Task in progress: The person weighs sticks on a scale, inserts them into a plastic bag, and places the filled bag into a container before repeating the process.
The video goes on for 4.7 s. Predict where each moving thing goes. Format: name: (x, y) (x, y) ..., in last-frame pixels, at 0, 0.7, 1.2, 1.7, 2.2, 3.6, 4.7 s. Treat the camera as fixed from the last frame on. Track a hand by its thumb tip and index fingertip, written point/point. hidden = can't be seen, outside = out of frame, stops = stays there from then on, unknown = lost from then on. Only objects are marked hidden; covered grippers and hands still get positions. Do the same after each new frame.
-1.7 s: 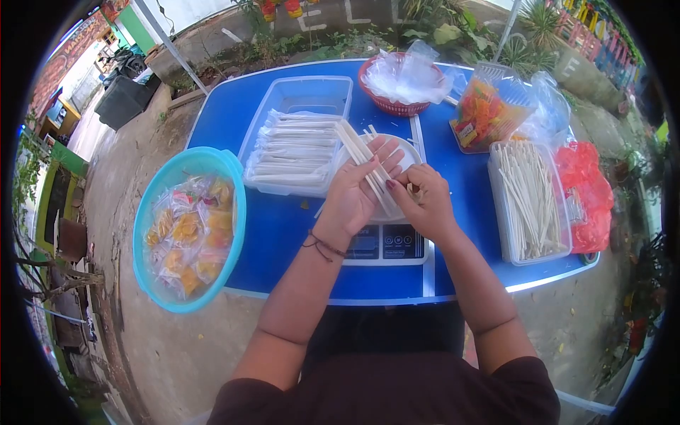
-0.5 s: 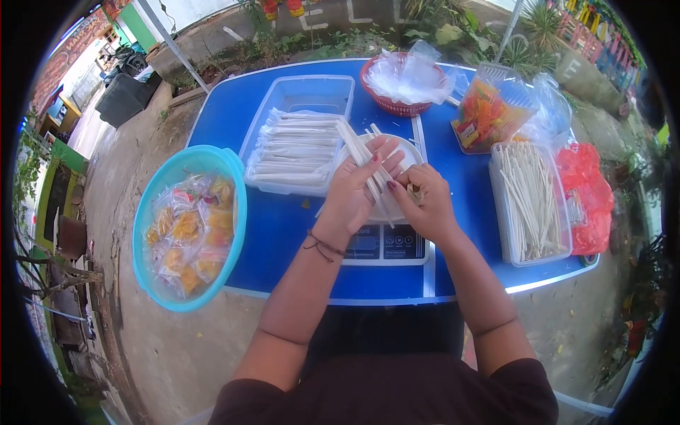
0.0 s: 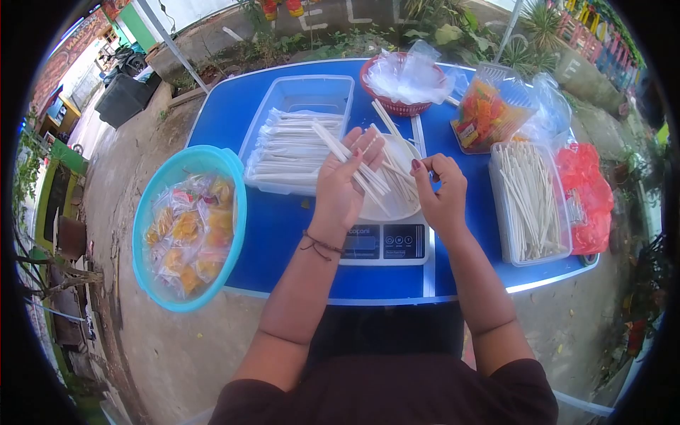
left hand: (357, 150)/(360, 133) (376, 155)/(380, 135) (340, 144)/(345, 127) (361, 147)/(375, 133) (373, 152)/(386, 136) (356, 150)/(364, 131) (342, 147)/(359, 134)
right hand: (414, 168)/(417, 174) (391, 189)/(398, 190) (405, 178)/(412, 180) (377, 223)/(405, 200) (384, 195)/(395, 197) (396, 185)/(405, 187) (414, 173)/(418, 175)

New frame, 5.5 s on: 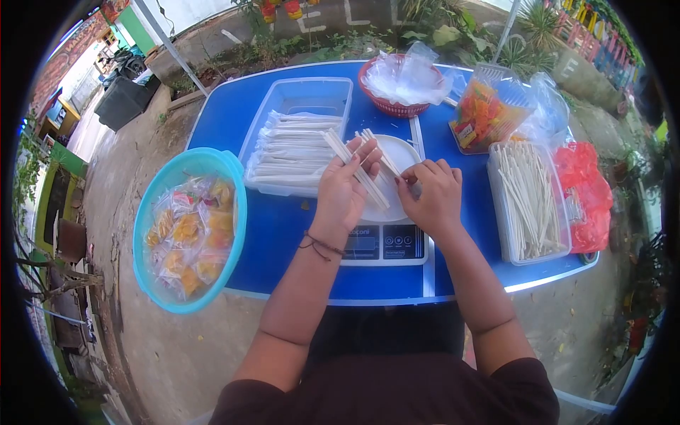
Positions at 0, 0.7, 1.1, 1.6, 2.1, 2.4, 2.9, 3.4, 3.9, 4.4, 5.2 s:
handful of pale sticks: (356, 170) (360, 170) (360, 161) (383, 162) (480, 169) (531, 201) hidden hidden hidden hidden hidden
left hand: (354, 155)/(360, 142) (363, 157)/(369, 145) (353, 149)/(370, 143) (374, 150)/(388, 149) (482, 168)/(493, 170) (523, 186)/(521, 179) (485, 199)/(485, 176) (402, 184)/(400, 151) (401, 122)/(389, 93) (377, 128)/(375, 104) (396, 147)/(398, 124)
right hand: (405, 181)/(410, 180) (407, 174)/(412, 172) (386, 193)/(390, 186) (395, 194)/(405, 182) (489, 211)/(496, 204) (539, 216)/(546, 212) (507, 208)/(511, 204) (417, 177)/(418, 171) (391, 107)/(397, 93) (441, 84)/(440, 73) (439, 103)/(434, 92)

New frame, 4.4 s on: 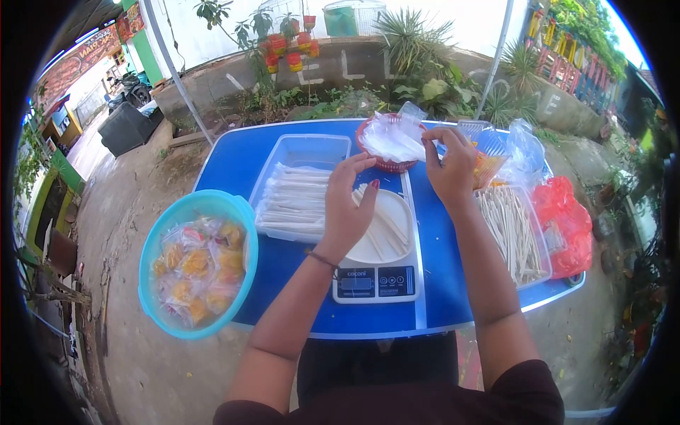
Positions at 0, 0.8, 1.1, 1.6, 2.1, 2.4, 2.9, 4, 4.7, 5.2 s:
bundle of pale sticks: (384, 225) (384, 225) (384, 225) (384, 225) (384, 225) (380, 214) (375, 216) (374, 201) (410, 194) (452, 188)
clear plastic bag: hidden (421, 148) (398, 190) (397, 258) (382, 255) (357, 237) (360, 241) (373, 253) (377, 261) (377, 267)
left hand: (374, 183)/(373, 163) (390, 199)/(391, 180) (392, 199)/(381, 170) (391, 235)/(389, 234) (378, 227)/(379, 225) (336, 206)/(349, 200) (340, 207)/(354, 206) (368, 223)/(382, 215) (381, 232)/(383, 224) (392, 252)/(384, 245)
right hand: (427, 144)/(426, 135) (426, 160)/(421, 150) (405, 185)/(415, 182) (397, 218)/(398, 215) (388, 232)/(395, 212) (383, 239)/(391, 219) (386, 233)/(387, 226) (388, 227)/(390, 226) (400, 215)/(401, 210) (437, 201)/(438, 196)

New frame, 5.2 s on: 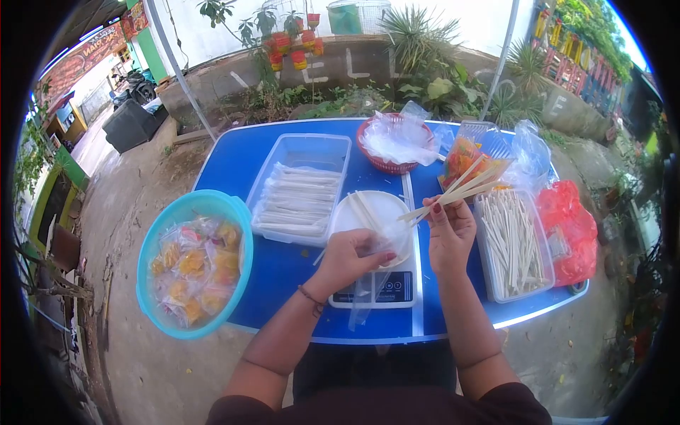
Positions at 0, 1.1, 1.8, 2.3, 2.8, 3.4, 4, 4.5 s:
bundle of pale sticks: (448, 197) (444, 201) (443, 199) (427, 202) (410, 209) (390, 243) (371, 265) (389, 243)
clear plastic bag: (373, 272) (375, 278) (373, 273) (370, 271) (365, 270) (364, 270) (361, 260) (377, 234)
left hand: (389, 257)/(382, 249) (395, 266)/(392, 257) (391, 253)/(388, 246) (380, 235)/(388, 238) (386, 250)/(386, 240) (385, 245)/(385, 238) (378, 237)/(379, 228) (380, 243)/(383, 233)
right hand: (437, 206)/(437, 200) (438, 209)/(438, 200) (434, 209)/(433, 201) (415, 213)/(412, 206) (408, 214)/(405, 199) (407, 217)/(410, 195) (397, 226)/(393, 212) (408, 221)/(407, 215)

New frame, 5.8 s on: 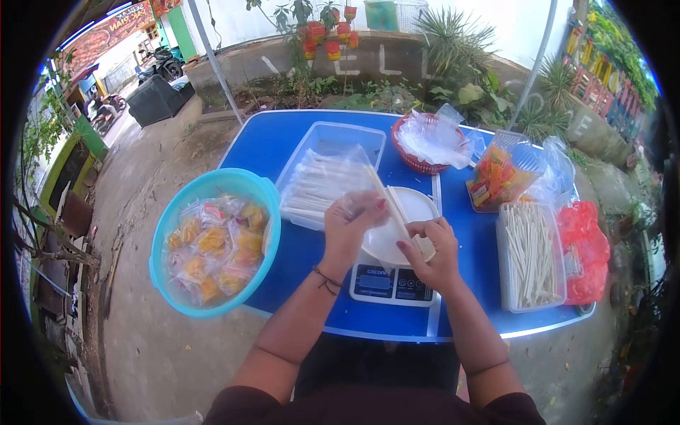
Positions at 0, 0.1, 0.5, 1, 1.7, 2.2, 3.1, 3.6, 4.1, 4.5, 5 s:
clear plastic bag: (375, 204) (378, 204) (378, 207) (368, 217) (388, 212) (379, 206) (377, 212) (373, 210) (368, 207) (376, 208) (375, 211)
left hand: (379, 204)/(376, 195) (386, 209)/(382, 200) (382, 207)/(378, 197) (352, 190)/(346, 175) (399, 224)/(401, 215) (386, 213)/(389, 207) (385, 213)/(389, 209) (386, 207)/(387, 205) (382, 204)/(386, 200) (383, 207)/(386, 205) (388, 211)/(389, 205)
right hand: (404, 243)/(409, 233) (405, 243)/(410, 234) (407, 244)/(410, 241) (414, 242)/(407, 234) (419, 236)/(414, 225) (415, 238)/(412, 220) (417, 240)/(406, 214) (412, 244)/(409, 218) (409, 238)/(408, 227) (414, 236)/(409, 220) (415, 238)/(408, 222)

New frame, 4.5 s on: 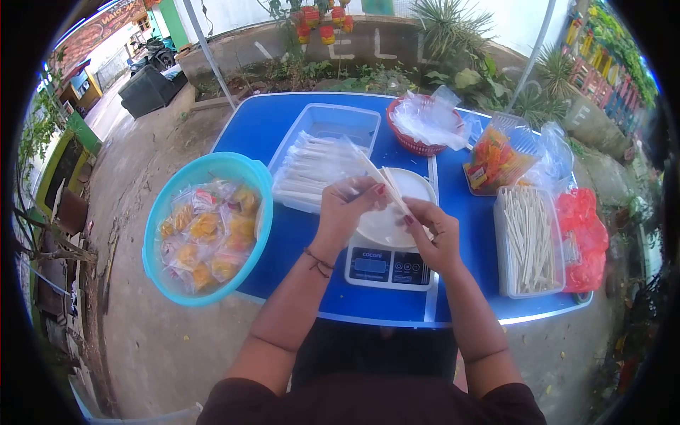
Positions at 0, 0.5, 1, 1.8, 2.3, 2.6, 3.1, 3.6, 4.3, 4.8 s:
bundle of pale sticks: (387, 188) (386, 191) (383, 185) (382, 189) (389, 209) (390, 213) (397, 219) (392, 225) (394, 220) (395, 231)
clear plastic bag: (371, 189) (370, 191) (374, 188) (370, 189) (378, 207) (378, 210) (380, 216) (378, 215) (382, 217) (384, 223)
few loose pale sticks: (392, 190) (392, 190) (392, 190) (392, 190) (392, 190) (392, 190) (392, 190) (408, 198) (417, 184) (408, 184)
left hand: (378, 188)/(381, 186) (383, 191)/(385, 186) (384, 188)/(387, 179) (375, 182)/(376, 180) (383, 191)/(383, 182) (396, 203)/(385, 189) (386, 196)/(388, 191) (385, 195)/(385, 192) (384, 200)/(389, 195) (394, 206)/(397, 203)
right hand: (411, 218)/(405, 201) (412, 219)/(404, 203) (407, 221)/(403, 208) (411, 221)/(409, 205) (397, 229)/(408, 208) (394, 232)/(408, 208) (406, 221)/(416, 204) (409, 220)/(417, 223) (415, 213)/(419, 213) (407, 219)/(410, 215)

